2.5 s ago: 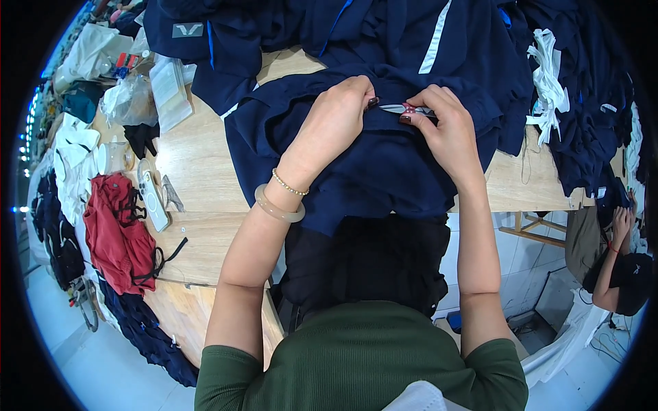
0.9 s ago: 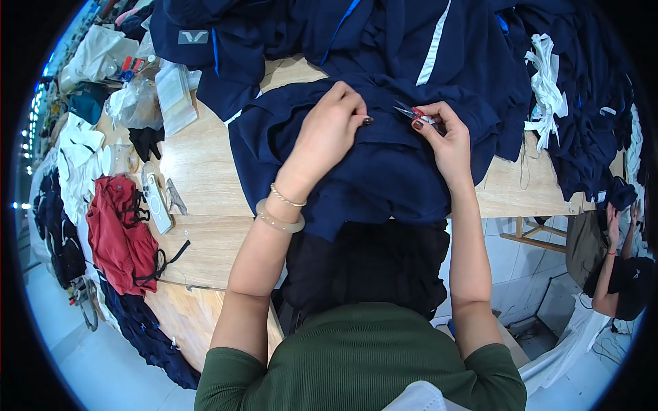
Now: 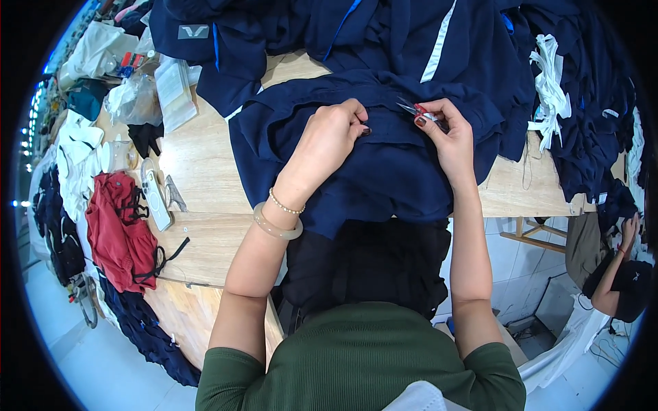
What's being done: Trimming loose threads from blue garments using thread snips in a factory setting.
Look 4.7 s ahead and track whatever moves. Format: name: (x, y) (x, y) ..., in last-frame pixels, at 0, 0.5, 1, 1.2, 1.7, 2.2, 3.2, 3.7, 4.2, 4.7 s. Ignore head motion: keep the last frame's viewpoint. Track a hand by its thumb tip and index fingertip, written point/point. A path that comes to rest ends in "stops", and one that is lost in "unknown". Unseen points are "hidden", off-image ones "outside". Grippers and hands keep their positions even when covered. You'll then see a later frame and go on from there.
red-handled thread snips: (421, 112) (404, 119) (400, 115) (399, 115) (402, 110) (395, 110) (403, 127) (398, 126) (494, 110) (516, 119)
left hand: (362, 123)/(359, 121) (353, 104)/(354, 107) unknown
right hand: (416, 119)/(419, 111) (404, 124)/(411, 115) (402, 121)/(409, 112) (402, 120)/(408, 111) (403, 116)/(410, 109) (397, 115)/(404, 107) (404, 131)/(409, 122) (398, 132)/(404, 124) (483, 119)/(491, 108) (499, 115)/(498, 109)

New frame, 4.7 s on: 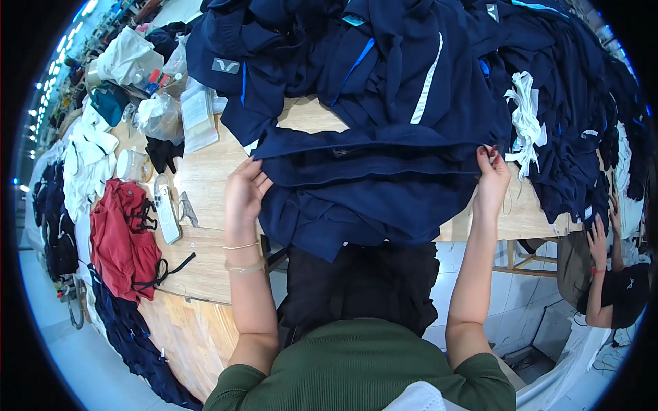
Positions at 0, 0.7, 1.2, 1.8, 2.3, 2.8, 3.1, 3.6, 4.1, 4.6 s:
navy blue garment with waistband: (365, 185) (358, 197) (367, 199) stops
red-handled thread snips: (493, 152) (477, 154) (474, 152) (420, 143) (402, 151) (402, 149) (401, 152) (462, 144) (498, 195) (511, 201)
left hand: (255, 159)/(261, 155) (251, 161)/(257, 170) (359, 159)/(363, 147) (365, 141)/(366, 140) (368, 140)/(368, 140) (357, 135)/(361, 135) (342, 137)/(345, 137) (339, 158)/(336, 157) (334, 121)/(331, 119) (359, 145)/(356, 139)
right hand: (478, 150)/(478, 145) (465, 150)/(461, 148) (472, 150)/(469, 144) (418, 157)/(427, 155) (396, 166)/(410, 169) (399, 165)/(410, 167) (402, 171)/(415, 170) (470, 164)/(473, 163) (488, 194)/(493, 198) (480, 203)/(490, 197)

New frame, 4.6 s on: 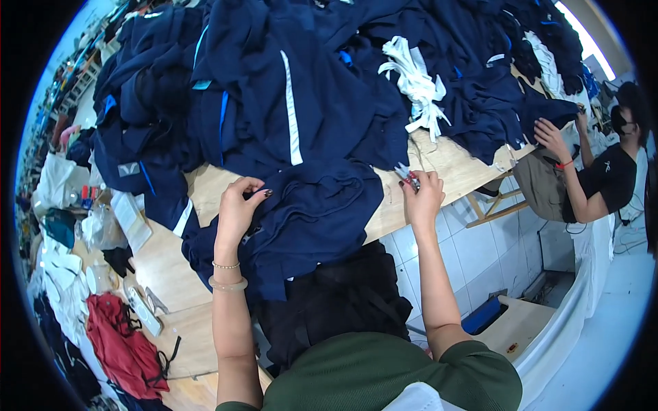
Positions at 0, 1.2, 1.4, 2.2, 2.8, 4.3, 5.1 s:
navy blue garment with waistband: (296, 221) (300, 223) (288, 227) (260, 224) (268, 239) (295, 234) (294, 241)
white fabric strip: hidden (503, 98) (478, 92) (275, 92) (275, 120) (290, 174) (269, 224)
left hand: (261, 189)/(258, 185) (269, 207)/(259, 184) (273, 209)/(261, 176) (218, 165)/(221, 136) (288, 187)/(241, 118) (298, 195)/(298, 184) (281, 191)/(267, 165)
right hand: (406, 185)/(414, 175) (531, 43)/(530, 54) (386, 89)/(388, 82) (249, 120)/(251, 125) (255, 134)/(254, 142) (251, 155)/(261, 167) (303, 227)/(299, 227)

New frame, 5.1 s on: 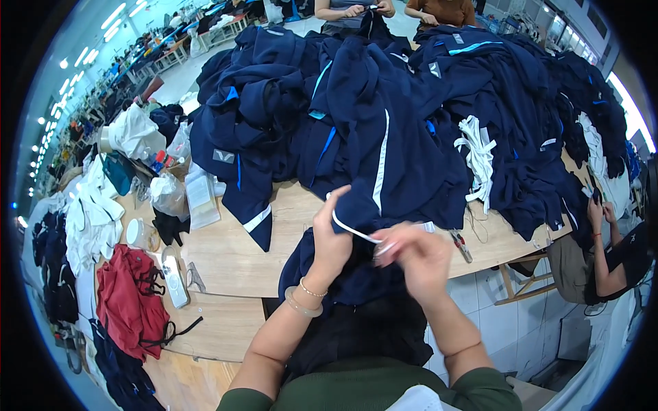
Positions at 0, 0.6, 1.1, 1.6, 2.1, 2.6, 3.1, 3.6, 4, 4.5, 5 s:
navy blue garment with waistband: (358, 262) (337, 260) (351, 269) (349, 267) (350, 267) (347, 267) (348, 265) (342, 261) (344, 259) (344, 257) (346, 266)
white fabric strip: (360, 234) (379, 256) (372, 236) (369, 237) (364, 237) (352, 230) (355, 240) (364, 229) (372, 232) (374, 221) (362, 217)
left hand: (363, 217)/(359, 194) (376, 276)/(394, 261) (356, 242)/(347, 240) (348, 240)/(341, 232) (352, 234)/(344, 226) (339, 220)/(328, 215) (344, 228)/(329, 228) (359, 237)/(346, 238) (361, 240)/(347, 236) (372, 249)/(353, 234) (355, 220)/(360, 218)
right hand: (386, 243)/(383, 242) (367, 240)/(354, 233) (370, 216)/(362, 228) (387, 200)/(377, 213) (378, 206)/(370, 220) (380, 237)/(380, 235) (382, 221)/(376, 222) (369, 225)/(357, 222) (375, 227)/(370, 228) (376, 218)/(381, 218) (364, 215)/(367, 214)

